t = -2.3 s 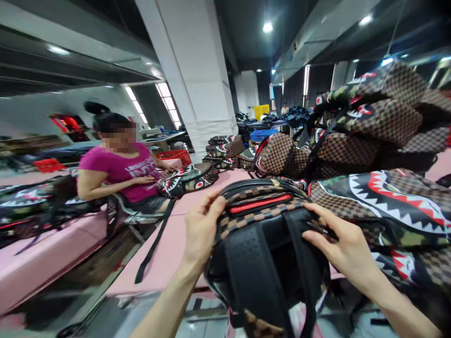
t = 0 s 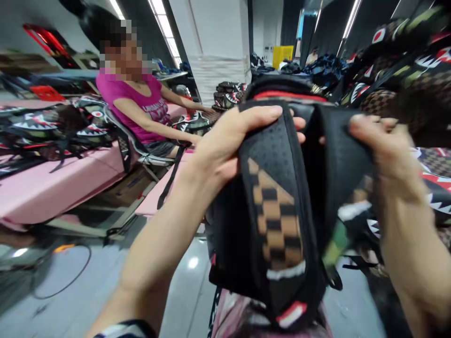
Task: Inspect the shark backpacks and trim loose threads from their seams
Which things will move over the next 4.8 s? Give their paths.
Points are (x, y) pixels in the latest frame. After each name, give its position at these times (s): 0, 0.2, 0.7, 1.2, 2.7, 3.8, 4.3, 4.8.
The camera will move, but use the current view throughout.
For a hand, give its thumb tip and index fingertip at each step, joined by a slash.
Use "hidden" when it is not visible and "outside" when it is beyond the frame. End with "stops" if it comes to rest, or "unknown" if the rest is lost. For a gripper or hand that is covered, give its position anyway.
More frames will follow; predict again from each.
checkered shark backpack with black padded back: (276, 202) (269, 223) (267, 213) (267, 211) (267, 221) (273, 211) (276, 205) (277, 204)
small black thread snips: (305, 186) (297, 187) (287, 195) (285, 196) (291, 239) (326, 176) (322, 173) (321, 152)
left hand: (272, 131)/(295, 134) (274, 175)/(274, 175) (268, 196)/(266, 194) (268, 196)/(265, 194) (272, 260)/(270, 242) (266, 157)/(267, 157) (291, 155)/(290, 161) (284, 147)/(286, 152)

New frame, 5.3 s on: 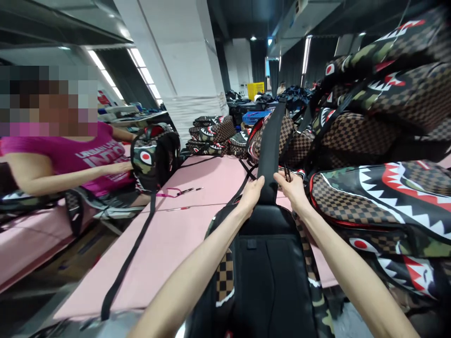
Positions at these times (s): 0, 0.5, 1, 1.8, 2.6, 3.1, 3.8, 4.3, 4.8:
checkered shark backpack with black padded back: (262, 277) (261, 274) (269, 277) (276, 295) (280, 318) (259, 284) (252, 259) (250, 258) (248, 248)
small black thread snips: (288, 176) (323, 148) (313, 188) (383, 228) (387, 213) (290, 189) (250, 187) (253, 189) (255, 185)
left hand: (265, 177)/(271, 180) (272, 202)/(272, 215) unknown
right hand: (276, 177)/(277, 180) (310, 144)/(305, 148) (300, 181)/(295, 185) (351, 224)/(348, 240) (353, 207)/(344, 202) (283, 187)/(280, 185) (243, 193)/(250, 194) (245, 194)/(252, 197) (245, 188)/(250, 193)

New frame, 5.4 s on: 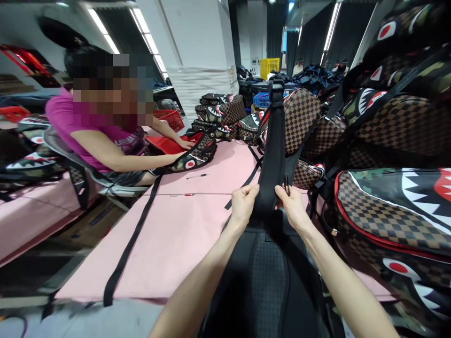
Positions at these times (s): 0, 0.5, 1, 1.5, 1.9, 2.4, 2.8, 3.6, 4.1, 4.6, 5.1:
checkered shark backpack with black padded back: (268, 282) (270, 284) (271, 272) (265, 294) (267, 308) outside outside outside outside outside outside
small black thread snips: (287, 188) (289, 187) (290, 186) (302, 212) (279, 228) (284, 284) (274, 285) (274, 282) (274, 280) (271, 286) (269, 291)
left hand: (257, 186)/(251, 200) (258, 201)/(250, 216) (258, 205)/(249, 221) unknown
right hand: (275, 186)/(277, 195) (279, 184)/(281, 193) (278, 187)/(281, 198) (293, 209)/(289, 210) (284, 228)/(281, 228) (292, 274)/(283, 271) (283, 276)/(281, 279) (296, 327)/(281, 307) (264, 286)/(271, 272) (269, 291)/(274, 291) (269, 285)/(274, 288)

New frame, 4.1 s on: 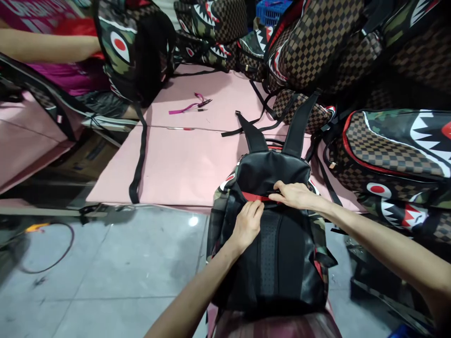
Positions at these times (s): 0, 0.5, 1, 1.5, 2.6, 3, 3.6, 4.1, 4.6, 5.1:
checkered shark backpack with black padded back: (271, 235) (270, 232) (271, 232) (271, 233) (274, 234) (272, 231) (271, 231) (267, 229) (265, 228) (265, 224)
small black thread snips: (278, 192) (275, 196) (272, 199) hidden hidden hidden hidden (266, 190) (274, 186) (271, 190)
left hand: (257, 212)/(265, 205) (256, 212)/(266, 204) (259, 211)/(267, 205) (264, 195)/(267, 193) (262, 195)/(262, 198) (262, 194)/(262, 198) (263, 191)/(265, 194) (260, 201)/(266, 198) (261, 199)/(266, 198) (261, 202)/(267, 203)
right hand: (270, 194)/(275, 188) (273, 199)/(276, 200) (273, 195)/(276, 198) (275, 193)/(279, 196) (277, 196)/(278, 195) (273, 196)/(275, 197) (269, 193)/(270, 193) (265, 191)/(265, 193) (274, 189)/(274, 183) (276, 192)/(275, 191)

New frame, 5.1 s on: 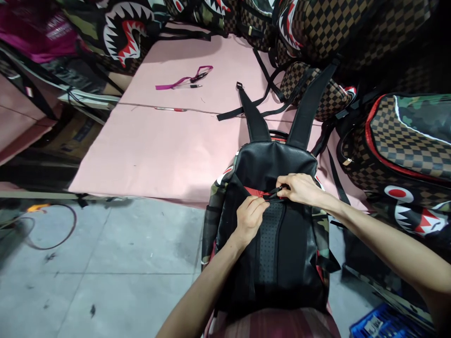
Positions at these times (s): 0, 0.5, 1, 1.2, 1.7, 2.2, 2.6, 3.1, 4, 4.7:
small black thread snips: (276, 191) (276, 191) (276, 190) (280, 181) (287, 180) (287, 180) (287, 179) (287, 179) (299, 201) (290, 176)
left hand: (265, 205)/(271, 206) (264, 205)/(271, 205) (264, 205)/(270, 205) (266, 197)/(270, 194) (268, 192)/(266, 195) (264, 193)/(266, 194) (264, 193)/(267, 194) (266, 199)/(268, 202) (285, 173)/(285, 175) (275, 176)/(274, 178)
right hand: (281, 193)/(280, 192) (278, 195)/(278, 193) (278, 193)/(278, 192) (281, 184)/(280, 183) (289, 184)/(289, 181) (285, 193)/(284, 193) (286, 192)/(285, 192) (292, 185)/(291, 179) (304, 194)/(297, 194) (292, 177)/(292, 175)

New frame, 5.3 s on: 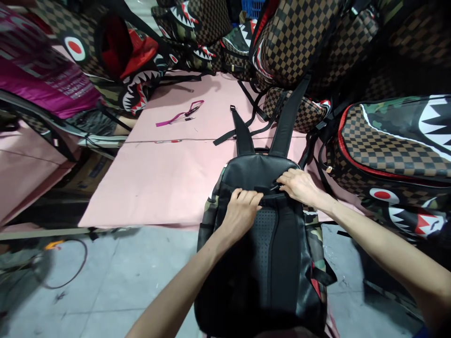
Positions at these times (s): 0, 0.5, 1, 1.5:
left hand: (263, 208)/(266, 199) (253, 216)/(264, 206) stops

